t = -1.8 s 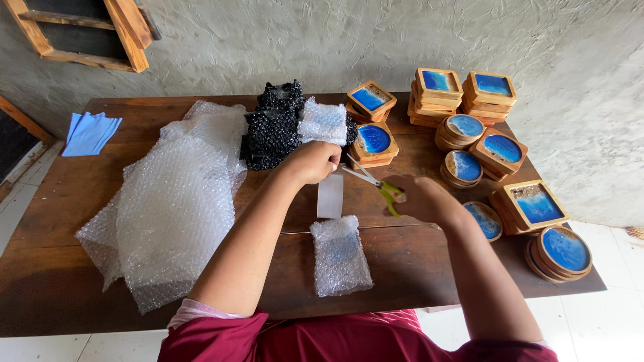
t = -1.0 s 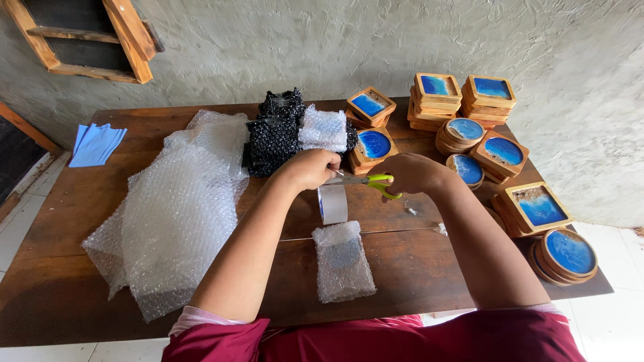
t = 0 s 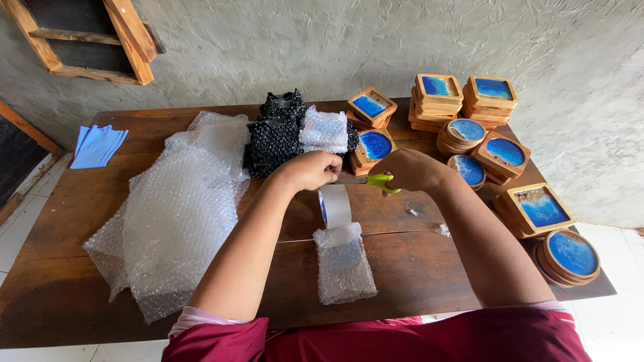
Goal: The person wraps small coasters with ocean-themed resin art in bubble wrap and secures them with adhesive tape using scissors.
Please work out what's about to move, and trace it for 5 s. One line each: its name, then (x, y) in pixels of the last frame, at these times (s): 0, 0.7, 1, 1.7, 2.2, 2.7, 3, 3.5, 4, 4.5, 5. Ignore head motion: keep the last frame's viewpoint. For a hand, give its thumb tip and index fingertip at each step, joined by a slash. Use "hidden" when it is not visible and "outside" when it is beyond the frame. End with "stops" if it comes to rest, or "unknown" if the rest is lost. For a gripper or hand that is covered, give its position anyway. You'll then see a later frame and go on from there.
scissors with yellow-green handles: (366, 180) (379, 195) (385, 192) (388, 200) stops
roll of clear adhesive tape: (335, 205) (341, 203) (341, 202) (336, 201) (335, 199) (345, 181) stops
coaster in clear bubble wrap: (344, 263) (344, 263) (344, 263) (344, 263) (344, 263) (344, 263) (344, 263) (344, 263) (344, 263) (346, 265) (347, 238)
cut piece of clear tape: hidden hidden hidden hidden hidden hidden hidden (345, 201) (346, 214) (367, 204) (362, 215)
left hand: (336, 178)/(334, 180) (335, 172)/(333, 176) (332, 173)/(333, 175) (323, 171)/(323, 172) (320, 172)/(315, 171) (321, 184)/(318, 185) (328, 187)/(325, 189) (347, 204)/(342, 209) (340, 225)/(329, 241) (344, 241)/(339, 229) (331, 227)/(320, 216)
right hand: (387, 188)/(366, 175) (394, 213)/(386, 189) (386, 219)/(386, 197) (396, 217)/(404, 207) (351, 204)/(347, 204) (350, 202)/(349, 197) (351, 199)/(351, 195) (348, 201)/(350, 194) (352, 205)/(352, 204) (363, 197)/(364, 198) (368, 211)/(362, 212)

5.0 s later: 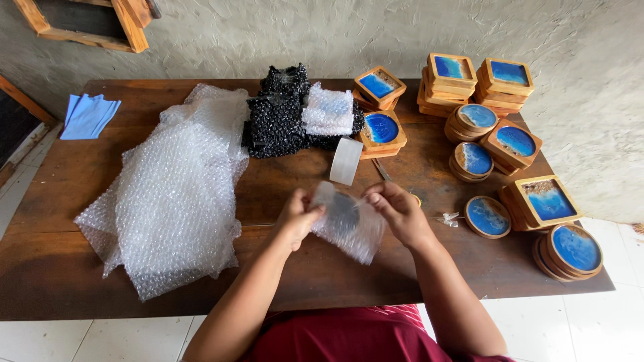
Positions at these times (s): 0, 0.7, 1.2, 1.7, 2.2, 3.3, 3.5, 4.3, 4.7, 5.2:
coaster in clear bubble wrap: (347, 222) (348, 220) (340, 224) (340, 229) (341, 230) (336, 247) (335, 246) (335, 246) (338, 245) (342, 237)
cut piece of clear tape: (363, 200) (360, 207) (358, 208) (354, 218) (358, 213) (354, 229) (355, 227) (352, 232) (351, 231) (347, 220)
left hand: (330, 210)/(319, 198) (340, 236)/(327, 234) (336, 207)/(327, 205) (335, 213)/(332, 206) (340, 219)/(336, 211) (320, 231)/(327, 231) (317, 233)/(327, 232) (334, 272)/(323, 238) (334, 271)/(336, 236) (339, 261)/(339, 228)
right hand: (370, 196)/(364, 197) (371, 204)/(359, 208) (365, 202)/(352, 210) (358, 211)/(349, 223) (365, 205)/(347, 217) (361, 218)/(353, 238) (361, 220)/(359, 244) (356, 225)/(360, 245) (353, 224)/(357, 242) (350, 211)/(351, 211)

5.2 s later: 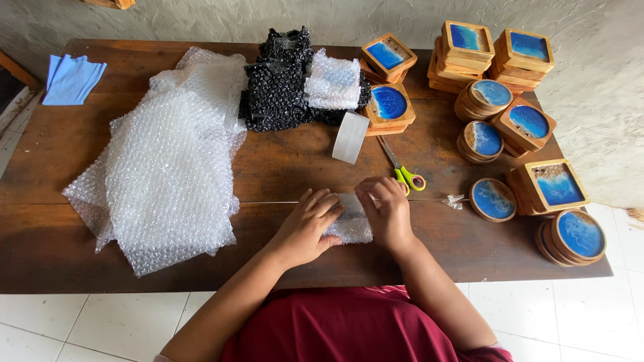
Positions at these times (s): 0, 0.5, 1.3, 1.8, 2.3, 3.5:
coaster in clear bubble wrap: (346, 218) (343, 218) (345, 218) (345, 218) (345, 218) (349, 118)
left hand: (342, 242)/(342, 210) (343, 244)/(340, 213) (344, 245)/(341, 208) (343, 245)/(344, 208) (344, 245)/(342, 208) (310, 175)/(340, 185)
right hand: (355, 192)/(357, 192) (347, 209)/(349, 208) (349, 225)/(347, 221) (350, 230)/(349, 227) (355, 220)/(351, 212) (368, 107)/(375, 97)

